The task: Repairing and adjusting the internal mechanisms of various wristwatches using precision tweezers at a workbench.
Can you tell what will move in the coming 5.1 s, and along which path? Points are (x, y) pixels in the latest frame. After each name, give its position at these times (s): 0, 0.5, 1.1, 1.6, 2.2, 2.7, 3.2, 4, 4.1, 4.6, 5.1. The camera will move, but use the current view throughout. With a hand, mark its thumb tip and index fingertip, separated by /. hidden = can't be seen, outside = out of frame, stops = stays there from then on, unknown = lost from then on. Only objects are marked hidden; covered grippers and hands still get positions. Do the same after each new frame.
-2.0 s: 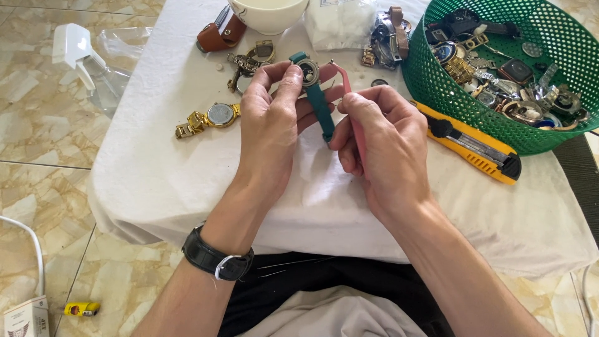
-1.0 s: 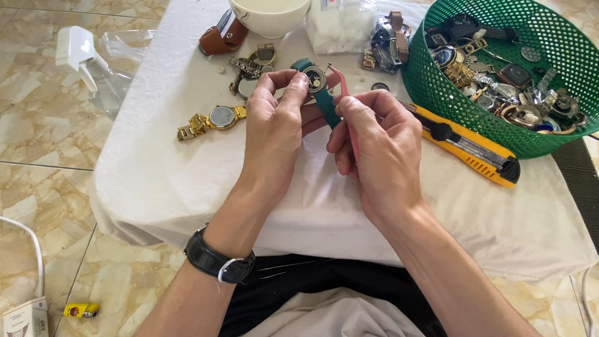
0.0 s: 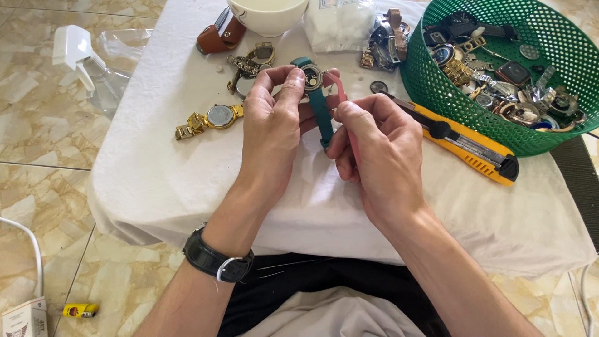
teal-strap wristwatch: (311, 78) (310, 77) (319, 83) (322, 84) (326, 86) (327, 89) (325, 92) (329, 87) stops
pink tweezers: (347, 118) (356, 112) (373, 82) (373, 83) (375, 82) (374, 86) (372, 86) (378, 82) (378, 83) (382, 84) (385, 87)
left hand: (298, 71)/(302, 76) (300, 72)/(299, 78) (311, 77)/(310, 81) (315, 77)/(316, 80) (316, 77)/(324, 77) (321, 80)/(324, 80) (320, 83)/(323, 84) (322, 85)/(327, 78) (321, 86)/(326, 78) (329, 94)/(330, 76) (329, 95)/(330, 80)
right hand: (340, 104)/(341, 123) (354, 93)/(347, 109) (343, 78)/(336, 82) (342, 82)/(337, 84) (343, 82)/(342, 85) (341, 87)/(344, 91) (339, 89)/(341, 96) (346, 85)/(349, 95) (347, 84)/(348, 95) (350, 86)/(350, 92) (352, 86)/(351, 95)

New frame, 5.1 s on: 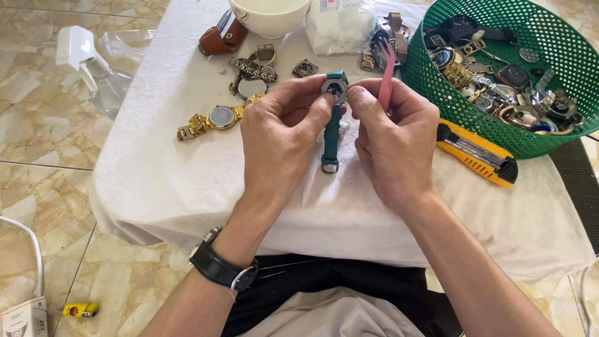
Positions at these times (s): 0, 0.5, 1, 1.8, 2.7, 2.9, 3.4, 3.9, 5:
teal-strap wristwatch: (334, 91) (334, 95) (338, 97) (339, 99) (306, 81) (301, 81) (300, 91) stops
pink tweezers: (385, 89) (373, 98) (370, 86) (367, 88) (377, 80) (353, 91) (388, 92) (389, 107) (373, 108)
left hand: (330, 97)/(330, 82) (331, 101)/(332, 84) (337, 107)/(337, 85) (335, 108)/(337, 91) (303, 91)/(301, 73) (297, 89)/(294, 74) (294, 94)/(280, 86) (296, 92)/(291, 63) (285, 88)/(290, 66)
right hand: (353, 88)/(352, 97) (351, 106)/(345, 99) (359, 109)/(360, 111) (354, 106)/(369, 114) (369, 96)/(365, 103) (352, 105)/(350, 113) (377, 102)/(380, 103) (375, 113)/(384, 108) (374, 108)/(375, 113)

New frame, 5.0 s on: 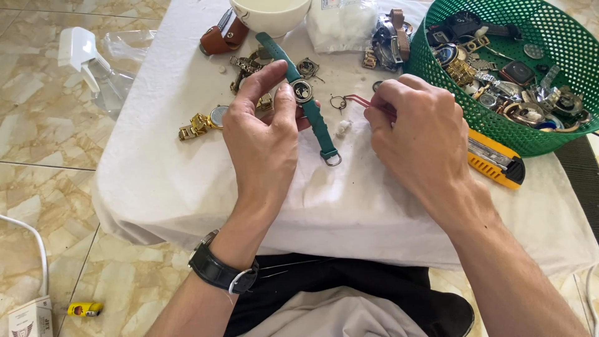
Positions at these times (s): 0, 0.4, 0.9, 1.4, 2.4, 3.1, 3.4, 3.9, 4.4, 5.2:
teal-strap wristwatch: (301, 91) (307, 93) (319, 86) (318, 88) (312, 87) (311, 92) (311, 94) (308, 91) (308, 93) (313, 94)
pink tweezers: (374, 107) (372, 102) (375, 119) (363, 126) (393, 89) (373, 82) (366, 83) (385, 125) stops
left hand: (285, 87)/(289, 65) (291, 88)/(272, 60) (312, 87)/(320, 64) (337, 89)/(332, 84) (305, 83)/(313, 69) (304, 86)/(303, 66) (303, 86)/(304, 68) (299, 83)/(301, 70) (297, 83)/(303, 72) (304, 81)/(306, 72)
right hand: (375, 107)/(376, 112) (374, 110)/(369, 109) (363, 103)/(361, 106) (351, 108)/(350, 111) (384, 90)/(393, 99) (387, 86)/(380, 90) (363, 88)/(366, 94) (369, 108)/(358, 122) stops

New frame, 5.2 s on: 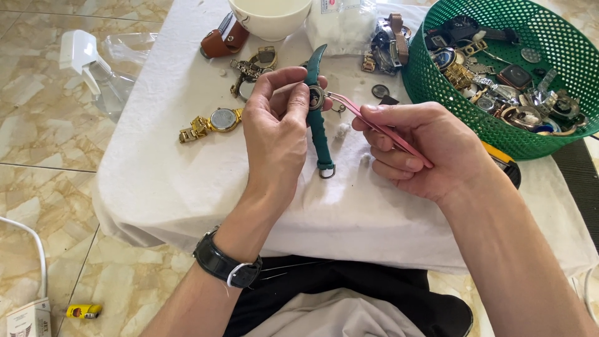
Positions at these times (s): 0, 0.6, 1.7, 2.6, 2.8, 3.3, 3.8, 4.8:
teal-strap wristwatch: (314, 97) (319, 99) (326, 102) (327, 102) (326, 104) (333, 101) (342, 97) (344, 101)
pink tweezers: (384, 128) (387, 116) (378, 98) (378, 100) (377, 100) (382, 96) (389, 93) (387, 95)
left hand: (304, 85)/(307, 76) (309, 85)/(307, 77) (320, 88)/(316, 80) (324, 87)/(318, 80) (325, 87)/(319, 80) (333, 102)/(330, 76) (351, 111)/(340, 74) (353, 113)/(339, 80)
right hand: (368, 114)/(359, 129) (370, 96)/(370, 107) (341, 96)/(352, 106) (344, 98)/(350, 110) (342, 101)/(347, 111) (350, 95)/(355, 105) (359, 91)/(372, 111) (357, 97)/(371, 113)

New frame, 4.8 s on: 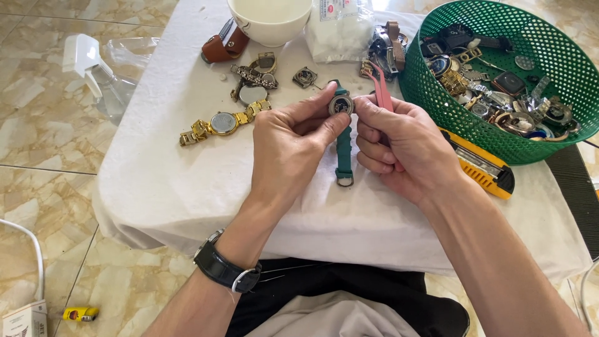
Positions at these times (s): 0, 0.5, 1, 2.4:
pink tweezers: (384, 100) (386, 98) (393, 87) (388, 88)
left hand: (350, 117)/(337, 86) (356, 115)/(344, 80) (354, 118)/(355, 92) (354, 125)/(348, 92)
right hand: (355, 102)/(368, 118) (360, 98)/(369, 116) (361, 77)/(362, 88) (353, 87)/(352, 91)

